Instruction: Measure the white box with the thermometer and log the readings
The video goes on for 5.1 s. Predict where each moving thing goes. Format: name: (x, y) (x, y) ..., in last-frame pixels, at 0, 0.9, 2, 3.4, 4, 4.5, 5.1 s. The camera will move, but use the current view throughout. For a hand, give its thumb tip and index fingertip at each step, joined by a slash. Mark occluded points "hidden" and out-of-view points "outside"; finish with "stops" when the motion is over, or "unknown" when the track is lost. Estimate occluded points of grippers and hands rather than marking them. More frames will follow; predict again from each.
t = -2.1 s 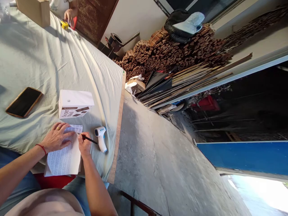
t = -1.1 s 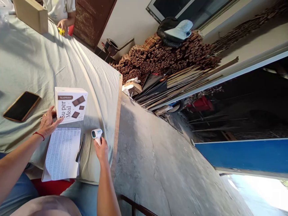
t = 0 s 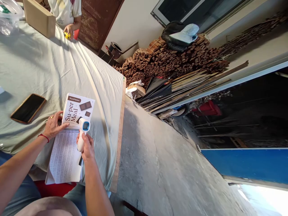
white infrared thermometer: (83, 132) (104, 142) (104, 145) stops
black pen: (81, 161) (81, 161) (103, 144) (98, 146) stops
left hand: (67, 122)/(64, 113) (68, 122)/(63, 109) (74, 143)/(77, 139) stops
right hand: (82, 132)/(80, 137) (92, 144)/(94, 140) (89, 139)/(85, 138) (84, 141)/(83, 141) stops

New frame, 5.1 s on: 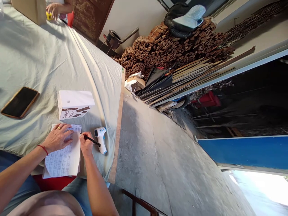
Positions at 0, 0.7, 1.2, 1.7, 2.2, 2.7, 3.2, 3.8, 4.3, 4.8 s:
white infrared thermometer: (101, 139) (101, 139) (100, 135) (78, 127) (77, 125) (77, 129) (97, 135) (99, 140) stops
black pen: (91, 140) (88, 150) (73, 155) (73, 155) (73, 155) (73, 155) (73, 155) (84, 141) (95, 144) (86, 139)
left hand: (70, 138)/(73, 134) (62, 127)/(59, 122) (62, 118)/(56, 105) (59, 114)/(58, 109) (59, 115)/(59, 109) (61, 117)/(57, 106) (62, 115)/(56, 104) (66, 132)/(66, 131) (70, 141)/(72, 135) (70, 140)/(72, 133)
right hand: (83, 134)/(82, 135) (88, 135)/(85, 132) (97, 139)/(102, 134) (77, 128)/(76, 132) (76, 125)/(74, 129) (77, 126)/(73, 128) (93, 138)/(97, 134) (83, 138)/(83, 130) (88, 134)/(85, 131) (78, 135)/(77, 136)

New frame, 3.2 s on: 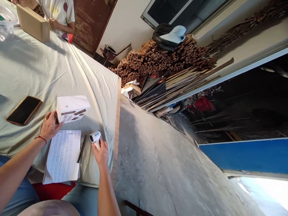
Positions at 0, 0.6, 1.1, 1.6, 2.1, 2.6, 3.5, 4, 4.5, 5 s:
black pen: (81, 149) (85, 142) (93, 139) (85, 137) (83, 137) (84, 138) (85, 139) (86, 139) (86, 140) (76, 150)
left hand: (64, 121)/(58, 111) (67, 137)/(67, 136) (71, 146)/(73, 140) (70, 145)/(73, 139) (71, 145)/(73, 139) (71, 145)/(73, 139) (70, 145)/(73, 139) (70, 145)/(73, 139) (70, 145)/(73, 139) (63, 124)/(56, 112)
right hand: (93, 143)/(97, 139) (83, 143)/(84, 136) (88, 139)/(85, 137) (78, 140)/(78, 142) (78, 140)/(77, 142) (79, 140)/(77, 142) (79, 140)/(78, 143) (80, 140)/(79, 142) (80, 140)/(79, 142) (88, 146)/(82, 139)

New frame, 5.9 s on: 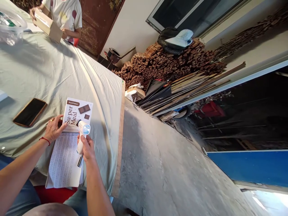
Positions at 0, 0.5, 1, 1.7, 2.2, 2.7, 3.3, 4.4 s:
white infrared thermometer: (83, 135) (83, 135) (82, 141) (100, 144) (101, 147) stops
black pen: (80, 161) (80, 161) (80, 161) (80, 161) (91, 160) (101, 150) (96, 150) (94, 149)
left hand: (65, 123)/(64, 117) (67, 125)/(64, 116) (67, 125)/(59, 111) (66, 124)/(58, 111) (73, 145)/(76, 144) (76, 150)/(79, 141) stops
right hand: (80, 135)/(78, 137) (80, 135)/(78, 137) (79, 142)/(76, 144) (97, 146)/(102, 141) (89, 147)/(86, 141) (89, 143)/(86, 143) (83, 144)/(84, 146) (84, 144)/(84, 146)

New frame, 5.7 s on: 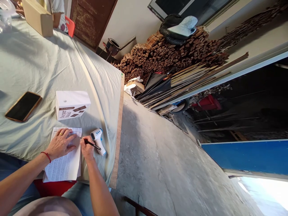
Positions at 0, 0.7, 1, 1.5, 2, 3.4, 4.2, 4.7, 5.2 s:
white infrared thermometer: (98, 141) (98, 141) (98, 141) (98, 141) (92, 128) (79, 129) (97, 140) (97, 144) (97, 144)
black pen: (91, 144) (92, 144) (93, 146) (78, 152) (78, 152) (78, 152) (78, 152) (85, 145) (89, 150)
left hand: (73, 144)/(76, 136) (73, 144)/(76, 137) (72, 144)/(76, 137) (60, 120)/(54, 106) (59, 118)/(57, 111) (63, 123)/(57, 109) (63, 121)/(55, 107) (69, 142)/(71, 137) (69, 143)/(73, 137)
right hand: (83, 139)/(82, 141) (83, 139)/(83, 141) (86, 138)/(83, 139) (89, 143)/(86, 136) (90, 130)/(87, 134) (77, 129)/(77, 135) (94, 143)/(99, 139) (83, 144)/(81, 136) (83, 139)/(79, 138)

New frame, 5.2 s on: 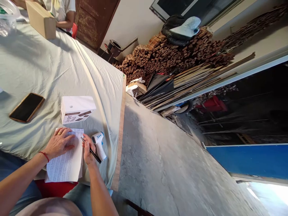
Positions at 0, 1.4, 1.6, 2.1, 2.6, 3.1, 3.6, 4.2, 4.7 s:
white infrared thermometer: (99, 145) (99, 145) (99, 145) (99, 145) (99, 145) (99, 145) (99, 145) (99, 145) (92, 129)
black pen: (92, 151) (89, 144) (89, 144) (90, 144) (90, 145) (91, 144) (91, 145) (80, 152) (80, 152)
left hand: (71, 144)/(74, 137) (72, 144)/(75, 137) (72, 144)/(75, 137) (72, 144)/(75, 137) (72, 144)/(75, 137) (72, 144)/(75, 137) (72, 144)/(75, 137) (67, 123)/(61, 109) (64, 119)/(61, 113)
right hand: (85, 140)/(81, 139) (80, 141)/(78, 141) (80, 141)/(78, 141) (80, 141)/(79, 141) (80, 140)/(79, 141) (81, 140)/(79, 141) (82, 140)/(80, 141) (91, 146)/(89, 138) (88, 132)/(87, 134)

